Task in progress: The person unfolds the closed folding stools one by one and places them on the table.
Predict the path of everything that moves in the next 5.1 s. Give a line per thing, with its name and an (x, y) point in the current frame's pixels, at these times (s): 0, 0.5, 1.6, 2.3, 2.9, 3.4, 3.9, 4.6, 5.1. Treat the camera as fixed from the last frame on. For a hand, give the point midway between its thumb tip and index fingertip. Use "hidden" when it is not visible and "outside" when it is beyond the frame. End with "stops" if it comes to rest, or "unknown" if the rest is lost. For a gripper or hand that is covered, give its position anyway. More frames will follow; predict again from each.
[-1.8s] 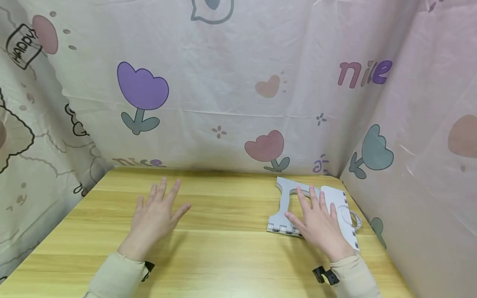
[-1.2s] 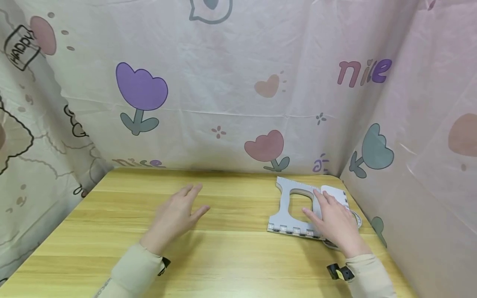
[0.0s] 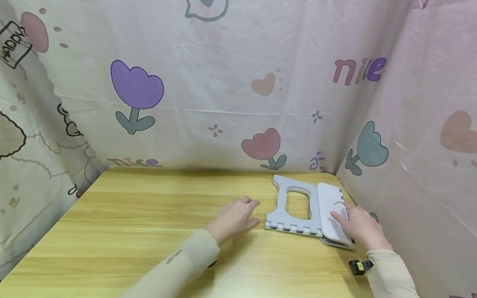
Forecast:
white folding stool: (310, 209) (311, 209) (308, 209) (290, 211) (273, 213) (260, 215) (250, 217) stops
left hand: (255, 214) (265, 225) (263, 231) (244, 236) (226, 245) (212, 249) (200, 250) (225, 243) (226, 246)
right hand: (336, 208) (338, 214) (337, 216) (317, 217) (299, 220) (286, 220) (277, 221) (282, 231) (280, 236)

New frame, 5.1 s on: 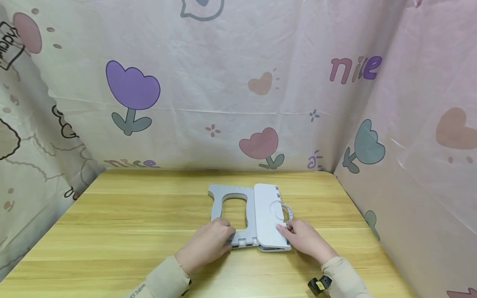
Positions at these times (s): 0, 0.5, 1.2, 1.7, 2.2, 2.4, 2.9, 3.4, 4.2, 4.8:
white folding stool: (248, 216) (248, 215) (251, 207) stops
left hand: (225, 246) (226, 246) (229, 240) (231, 239) (235, 239) (236, 240) (241, 241) (246, 245) stops
right hand: (278, 235) (278, 232) (280, 215) (280, 206) (275, 197) (273, 195) (266, 192) (256, 191) (257, 220) (245, 238)

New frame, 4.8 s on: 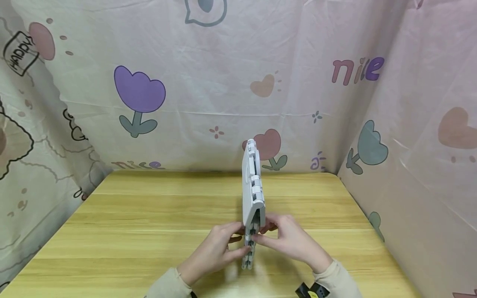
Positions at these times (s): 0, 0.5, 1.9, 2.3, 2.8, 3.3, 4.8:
left hand: (247, 242) (246, 243) (242, 243) (237, 243) (229, 241) (223, 241) (236, 183)
right hand: (248, 237) (246, 238) (261, 236) (264, 236) (265, 234) (269, 233) (257, 181)

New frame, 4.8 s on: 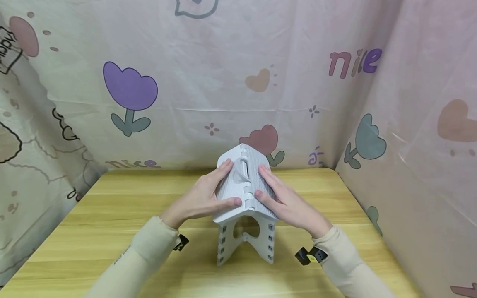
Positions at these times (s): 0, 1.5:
right hand: (253, 179) (243, 182)

